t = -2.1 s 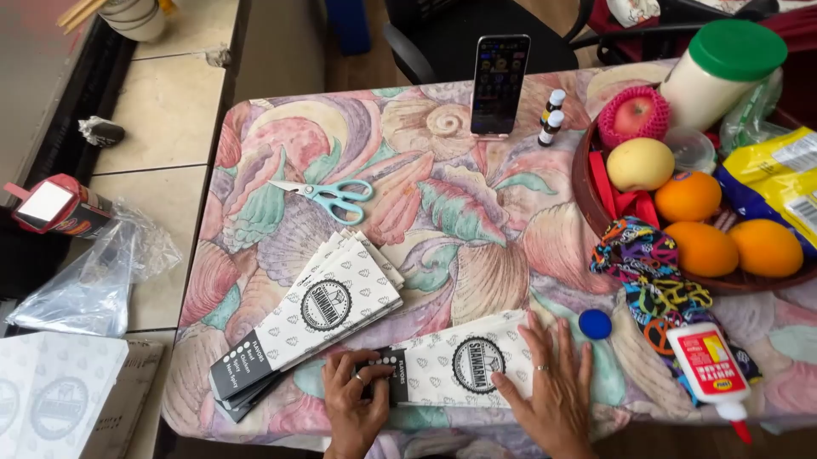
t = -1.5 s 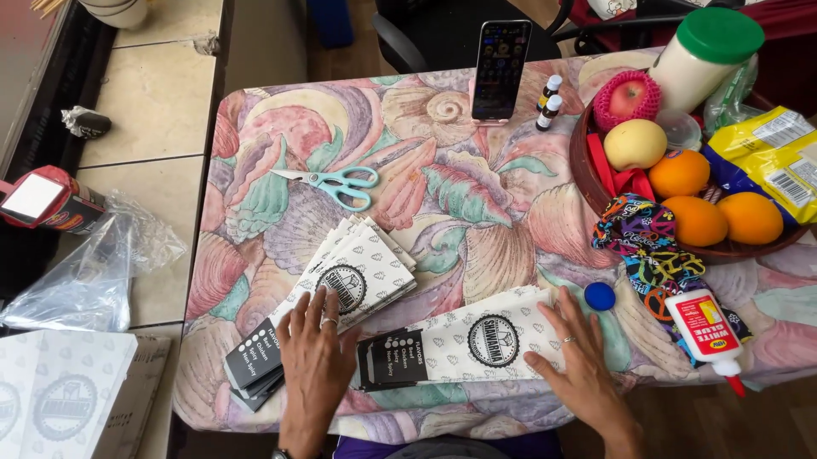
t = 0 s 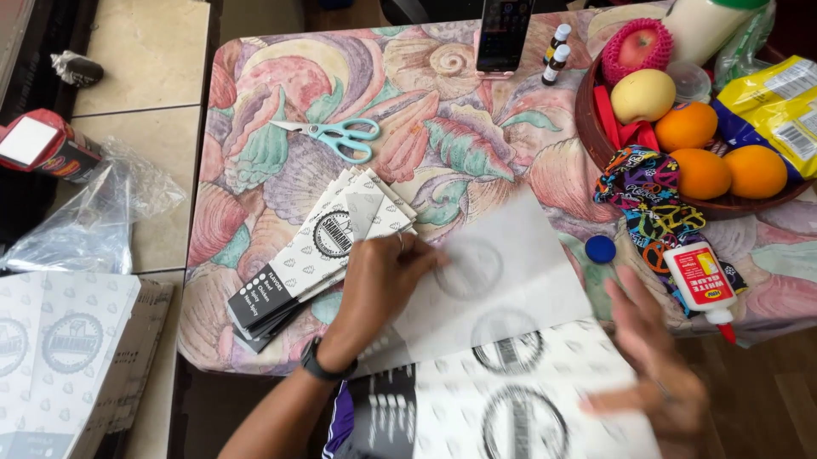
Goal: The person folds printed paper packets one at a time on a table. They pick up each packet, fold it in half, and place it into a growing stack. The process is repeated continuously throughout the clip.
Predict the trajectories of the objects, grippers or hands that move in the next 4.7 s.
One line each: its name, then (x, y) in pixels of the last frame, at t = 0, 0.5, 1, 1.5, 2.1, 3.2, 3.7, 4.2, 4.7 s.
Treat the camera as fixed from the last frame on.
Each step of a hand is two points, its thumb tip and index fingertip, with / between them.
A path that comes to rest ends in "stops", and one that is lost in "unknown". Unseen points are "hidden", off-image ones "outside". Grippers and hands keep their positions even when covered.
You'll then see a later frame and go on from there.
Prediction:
printed paper wrapper: (466, 287) (473, 271) stops
printed paper wrapper: hidden hidden hidden hidden hidden (475, 343) (529, 386) (470, 303) (488, 281)
printed paper wrapper: hidden hidden (519, 344) (517, 333) (466, 323) (456, 317) (347, 258) (313, 226) (354, 225)
left hand: (446, 258)/(428, 269) (490, 281)/(471, 293) (495, 342)/(462, 351) (496, 339)/(439, 338) (442, 326)/(379, 325) (444, 321)/(434, 332) (309, 252)/(302, 255) (257, 274)/(253, 273) (306, 265)/(306, 268)
right hand: (593, 417)/(607, 294) (672, 403)/(648, 374) (586, 327)/(596, 307) (592, 335)/(618, 313) (577, 311)/(588, 301) (529, 310)/(499, 327) outside/(662, 426) (532, 282)/(520, 281) (568, 270)/(553, 273)

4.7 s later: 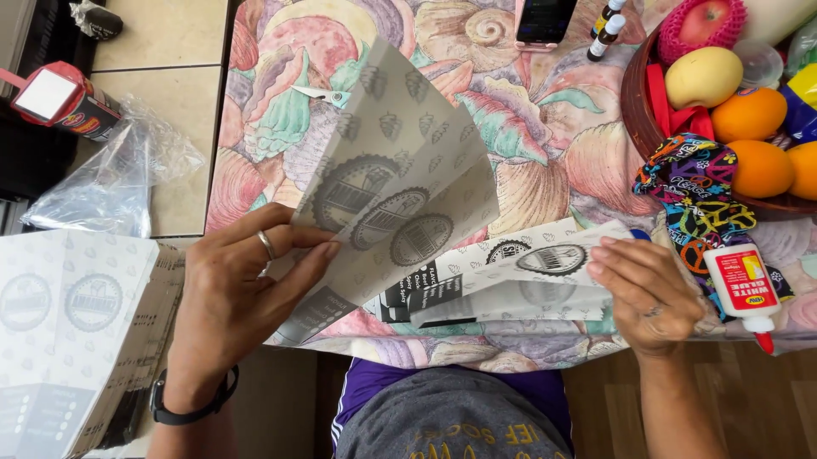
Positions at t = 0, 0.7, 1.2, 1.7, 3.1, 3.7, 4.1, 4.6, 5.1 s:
printed paper wrapper: (517, 272) (496, 283) (506, 284) hidden hidden hidden hidden hidden hidden
printed paper wrapper: hidden hidden hidden (507, 265) (516, 260) (513, 280) (516, 286) (520, 295) hidden
printed paper wrapper: (383, 204) (410, 212) (458, 240) (377, 188) (312, 220) (410, 251) (476, 252) (492, 262) (497, 262)
left hand: (331, 244)/(331, 247) (364, 254)/(364, 249) (409, 283)/(410, 281) (326, 239)/(348, 229) (259, 254)/(237, 223) (343, 263)/(339, 240) (424, 260)/(419, 230) (450, 286)/(430, 275) (448, 257)/(428, 265)
right hand: (604, 266)/(588, 268) (536, 312)/(544, 289) (559, 257)/(584, 220) (592, 249)/(599, 228) (591, 262)/(606, 229) (614, 247)/(578, 255) (550, 255)/(571, 233) (557, 271)/(593, 210) (578, 336)/(616, 330)

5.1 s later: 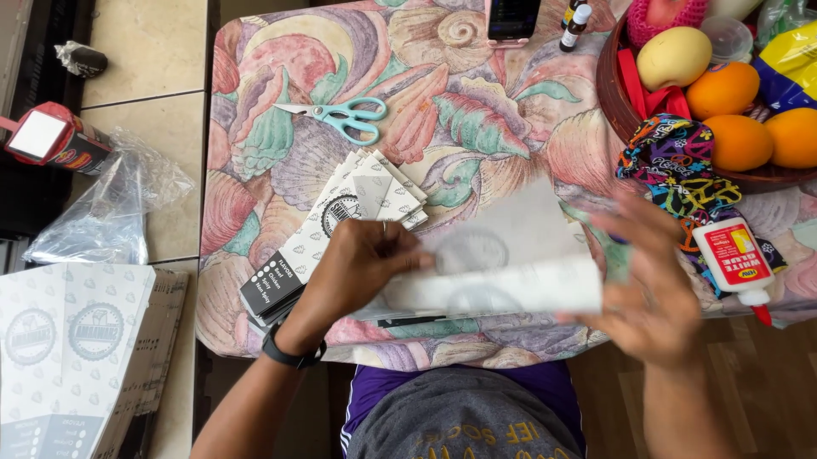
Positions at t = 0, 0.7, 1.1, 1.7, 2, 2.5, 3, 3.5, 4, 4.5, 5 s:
printed paper wrapper: hidden (547, 430) (516, 341) (507, 328) (509, 328) (470, 283) (475, 257) (475, 269) (475, 269) hidden hidden
printed paper wrapper: hidden hidden hidden hidden hidden hidden (534, 427) (516, 340) (501, 345) (479, 248) (478, 246)
printed paper wrapper: hidden hidden hidden hidden hidden hidden hidden hidden hidden (540, 438) (516, 337)
left hand: (434, 258)/(416, 268) (498, 302)/(480, 275) (496, 347)/(476, 350) (489, 345)/(463, 342) (491, 349)/(470, 342) (452, 262)/(451, 266) (477, 266)/(467, 264) (489, 340)/(486, 338) (493, 326)/(489, 323) (460, 257)/(451, 261) (497, 334)/(490, 331)
right hand: (564, 325)/(602, 315) (679, 438)/(664, 408) (585, 307)/(596, 295) (573, 338)/(601, 291) (573, 343)/(598, 275) (584, 428)/(582, 420) (605, 442)/(605, 430) (548, 333)/(559, 334) (533, 350)/(550, 353) (597, 452)/(600, 437) (543, 323)/(543, 313)

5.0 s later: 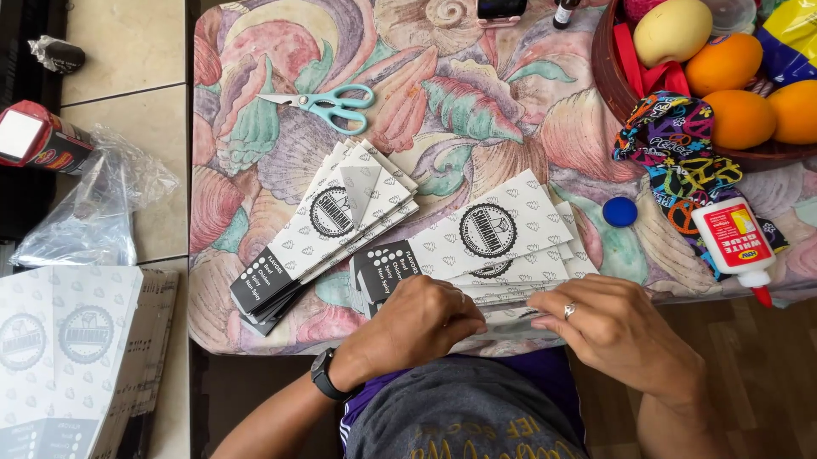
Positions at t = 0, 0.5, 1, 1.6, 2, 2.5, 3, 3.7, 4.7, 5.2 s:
printed paper wrapper: (508, 329) (494, 329) (464, 263) (482, 288) hidden hidden hidden hidden hidden hidden
printed paper wrapper: hidden hidden (535, 378) (560, 226) (466, 254) (468, 261) (474, 252) (474, 252) (485, 255) (469, 270)
left hand: (489, 326)/(482, 324) (490, 329)/(483, 321) (428, 221)/(417, 220) (442, 302)/(428, 285) (393, 309)/(367, 287) (431, 304)/(434, 218) (432, 302)/(435, 234) (442, 271)/(427, 219) (385, 287)/(372, 255) (392, 290)/(348, 257)
right hand: (535, 314)/(535, 304) (524, 328)/(531, 306) (586, 420)/(564, 389) (637, 205)/(595, 229) (493, 301)/(482, 248) (515, 319)/(462, 218) (530, 299)/(467, 221) (500, 260)/(481, 215) (510, 274)/(514, 211) (571, 246)/(601, 215)

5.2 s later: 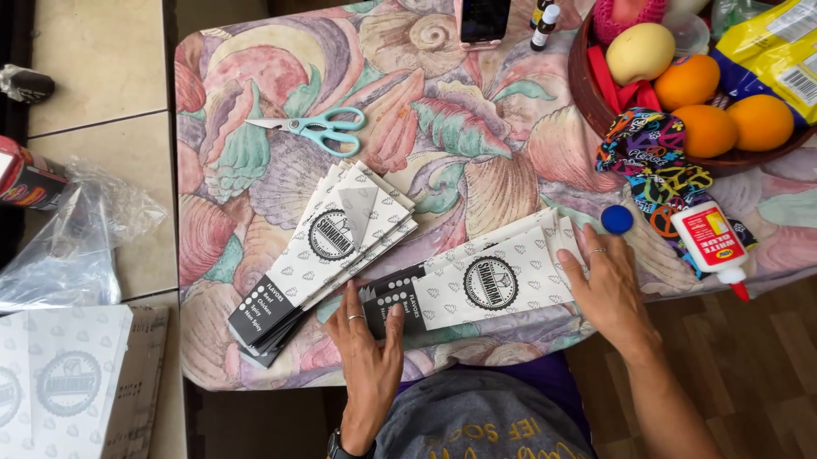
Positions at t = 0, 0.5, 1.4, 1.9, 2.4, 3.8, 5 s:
printed paper wrapper with bent corner: (322, 247) (322, 247) (322, 247) (322, 247) (322, 247) (434, 291) (461, 295)
left hand: (397, 311)/(349, 280) (425, 313)/(353, 275) (443, 324)/(445, 249) (461, 305)/(456, 257) (415, 293)/(402, 247) (399, 332)/(396, 329) (452, 257)/(449, 257)
right hand: (564, 255)/(588, 225) (526, 287)/(564, 204) (526, 313)/(476, 233) (473, 300)/(458, 252) (522, 283)/(522, 221) (546, 290)/(590, 202) (806, 236)/(794, 228)

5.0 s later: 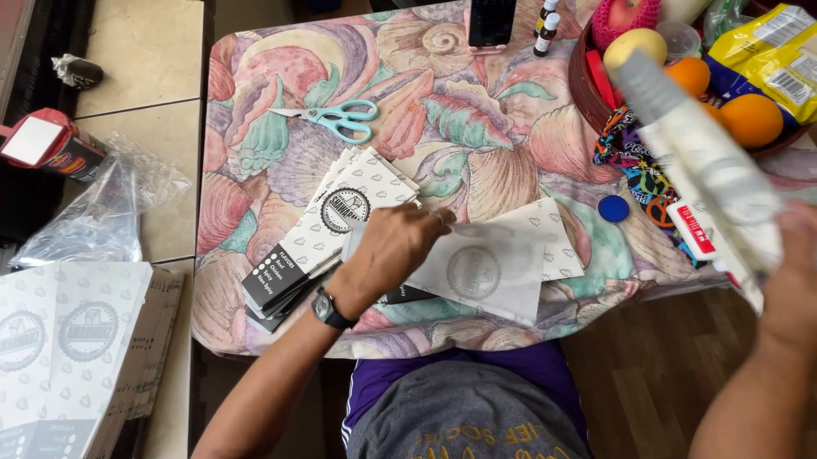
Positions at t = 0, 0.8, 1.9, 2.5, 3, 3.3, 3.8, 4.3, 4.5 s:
printed paper wrapper with bent corner: (460, 261) (481, 252) stops
folded bunch of printed paper wrappers: (705, 179) (612, 198) stops
left hand: (452, 225)/(449, 226) (489, 296)/(473, 271) (465, 272)/(468, 241) (472, 275)/(465, 231) (397, 292)/(388, 252) (379, 300)/(379, 254) (415, 297)/(415, 296) stops
right hand: (794, 216)/(783, 210) (546, 232)/(532, 221) (462, 259)/(447, 238) (496, 276)/(500, 232) (522, 266)/(519, 225) (524, 268)/(518, 227) (520, 269)/(515, 227) stops

